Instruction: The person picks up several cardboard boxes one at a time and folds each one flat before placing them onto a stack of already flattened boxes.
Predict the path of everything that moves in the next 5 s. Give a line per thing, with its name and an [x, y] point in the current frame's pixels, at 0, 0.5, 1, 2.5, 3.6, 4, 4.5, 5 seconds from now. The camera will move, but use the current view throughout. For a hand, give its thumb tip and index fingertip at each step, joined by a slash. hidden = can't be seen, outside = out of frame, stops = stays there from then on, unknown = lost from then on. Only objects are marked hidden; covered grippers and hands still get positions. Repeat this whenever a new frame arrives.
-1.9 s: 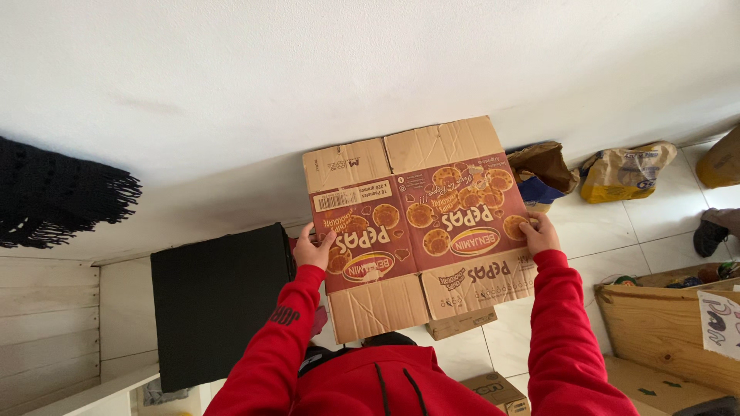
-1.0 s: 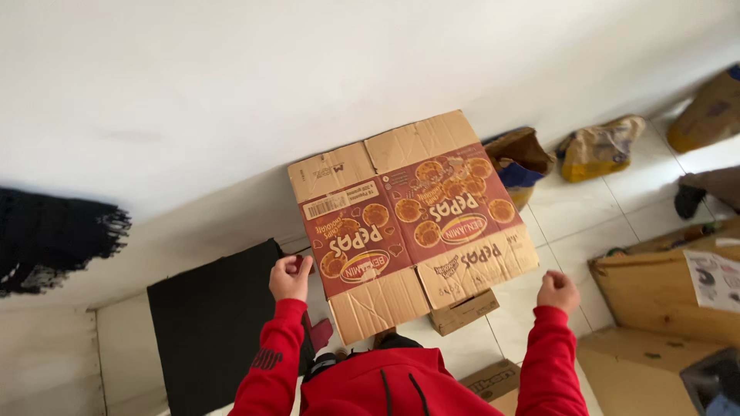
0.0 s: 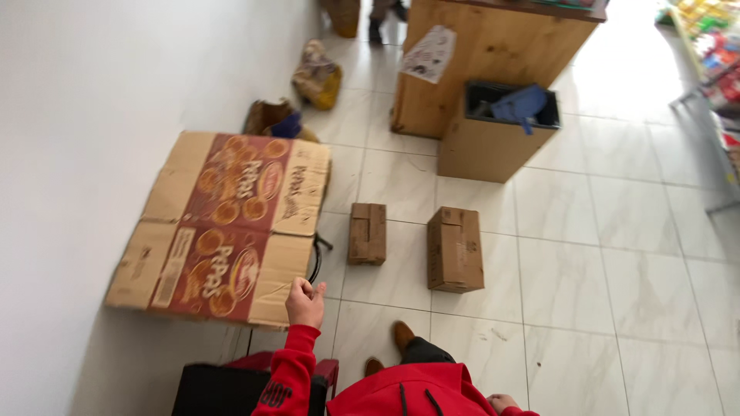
brown Billiken cardboard box: [456, 248] [456, 248] [456, 248] [469, 266] [488, 267] [429, 314] [344, 409] outside
left hand: [321, 282]/[309, 295] [416, 280]/[408, 279] [459, 268]/[454, 267] [477, 216]/[466, 209] [432, 277]/[426, 275] [373, 401]/[357, 380] outside outside
right hand: [488, 397]/[477, 402] [522, 391]/[518, 394] [534, 331]/[530, 333] [519, 263]/[512, 283] [589, 237]/[570, 219] [492, 275]/[471, 255] [369, 383]/[345, 350] outside/[243, 403]

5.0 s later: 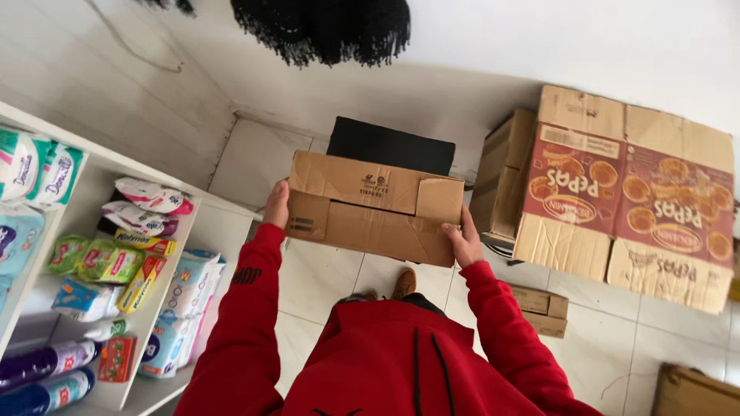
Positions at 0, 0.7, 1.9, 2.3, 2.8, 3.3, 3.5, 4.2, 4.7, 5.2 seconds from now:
brown Billiken cardboard box: [375, 208] [377, 174] [375, 167] [378, 170] [378, 171] [375, 166] [380, 165] [390, 148] [384, 140] [380, 159]
left hand: [284, 176]/[285, 178] [330, 177]/[306, 149] [343, 188]/[325, 139] [341, 188]/[325, 142] [330, 175]/[314, 129] [291, 139]/[304, 136] [290, 117]/[309, 140] [273, 127]/[297, 127] [282, 155]/[297, 129] [295, 178]/[298, 146]
right hand: [441, 223]/[457, 199] [440, 197]/[467, 179] [413, 174]/[456, 172] [418, 176]/[459, 171] [424, 174]/[458, 177] [479, 177]/[487, 180] [484, 181]/[480, 183] [523, 189]/[497, 168] [494, 190]/[486, 167] [473, 197]/[475, 178]

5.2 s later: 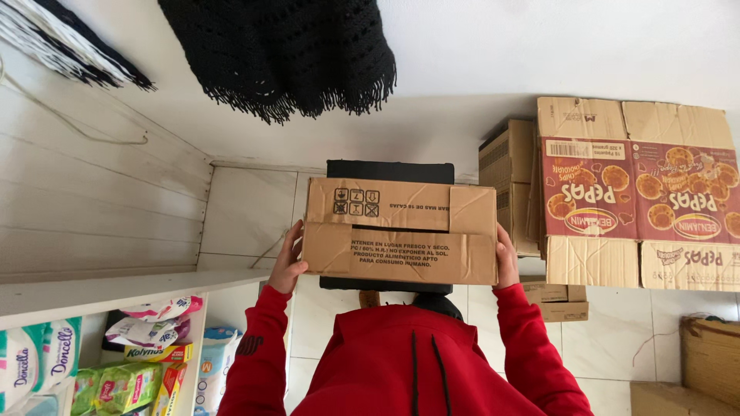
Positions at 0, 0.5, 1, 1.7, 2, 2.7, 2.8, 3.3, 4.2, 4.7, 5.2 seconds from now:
brown Billiken cardboard box: [400, 231] [401, 238] [398, 239] [403, 241] [400, 242] [403, 231] [404, 232] [387, 215] [379, 213] [362, 194] [424, 206]
left hand: [311, 265]/[301, 221] [355, 239]/[301, 196] [359, 245]/[314, 193] [353, 248]/[312, 187] [344, 246]/[297, 186] [297, 218]/[286, 193] [292, 217]/[284, 200] [248, 198]/[250, 188] [264, 196]/[249, 183] [256, 180]/[238, 176] [313, 164]/[299, 156]
right hand: [497, 241]/[492, 216] [463, 225]/[494, 193] [441, 224]/[491, 193] [446, 227]/[482, 203] [460, 214]/[484, 204] [517, 265]/[512, 258] [493, 295]/[491, 280] [459, 266]/[473, 244] [497, 206]/[510, 200] [474, 238]/[483, 234] [537, 275]/[549, 277]

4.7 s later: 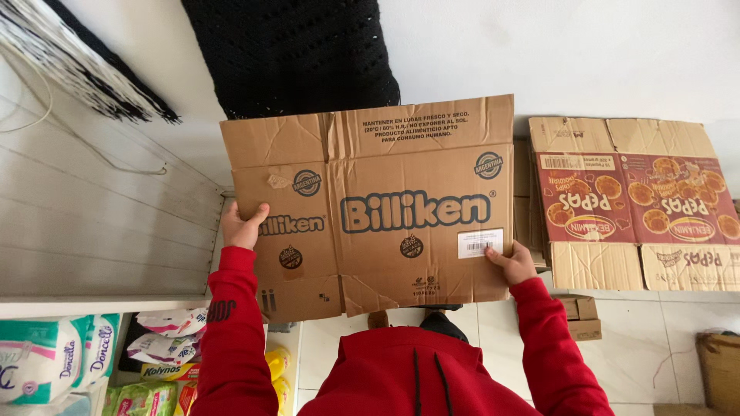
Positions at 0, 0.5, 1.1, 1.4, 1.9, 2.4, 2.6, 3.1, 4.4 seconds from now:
brown Billiken cardboard box: [372, 210] [426, 218] [574, 225] [605, 219] [596, 211] [600, 211] [598, 211] [610, 209] [612, 189]
left hand: [274, 200]/[256, 198] [327, 183]/[313, 178] [489, 189]/[473, 182] [527, 187]/[498, 182] [532, 179]/[500, 176] [550, 175]/[516, 176] [546, 175]/[512, 177] [550, 173]/[518, 174] [576, 391]/[564, 375]
right hand: [479, 250]/[488, 246] [542, 281]/[554, 284] outside outside [735, 224]/[737, 231] [735, 221]/[738, 233] [732, 218]/[735, 231] outside outside

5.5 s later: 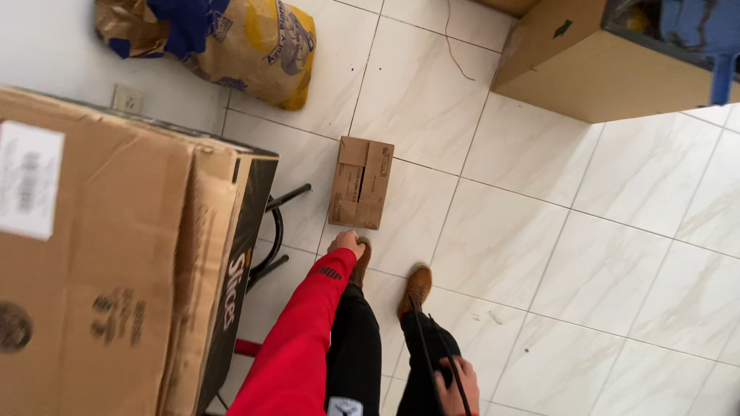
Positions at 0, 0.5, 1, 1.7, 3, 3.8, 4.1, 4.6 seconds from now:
small brown cardboard box: [361, 183] [361, 183] [361, 182] [429, 253] outside outside outside outside
left hand: [362, 244]/[358, 242] [358, 206]/[342, 195] [358, 205]/[339, 194] [403, 285]/[385, 264] outside outside outside outside

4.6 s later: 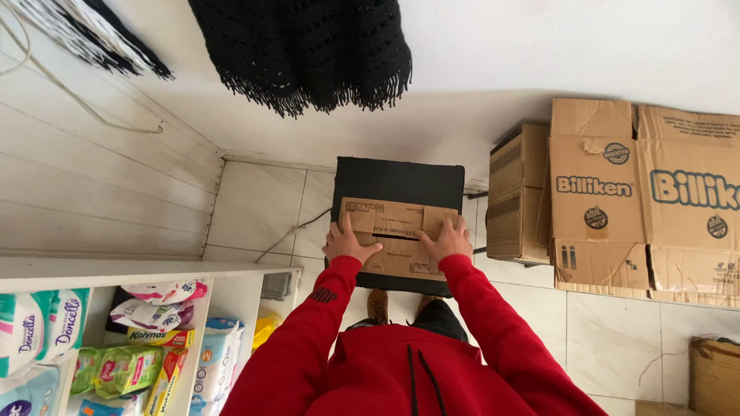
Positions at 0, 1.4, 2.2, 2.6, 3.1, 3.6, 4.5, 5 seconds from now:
left hand: [381, 246]/[344, 215] [327, 232]/[319, 219] [314, 220]/[316, 201] [346, 231]/[329, 203] [365, 244]/[337, 209] [383, 247]/[345, 203] [331, 226]/[324, 201] [329, 200]/[326, 202]
right hand: [421, 233]/[441, 224] [475, 241]/[474, 228] [490, 228]/[475, 224] [453, 244]/[466, 223] [441, 240]/[461, 224] [420, 222]/[460, 219] [488, 222]/[488, 218] [484, 227]/[480, 242]

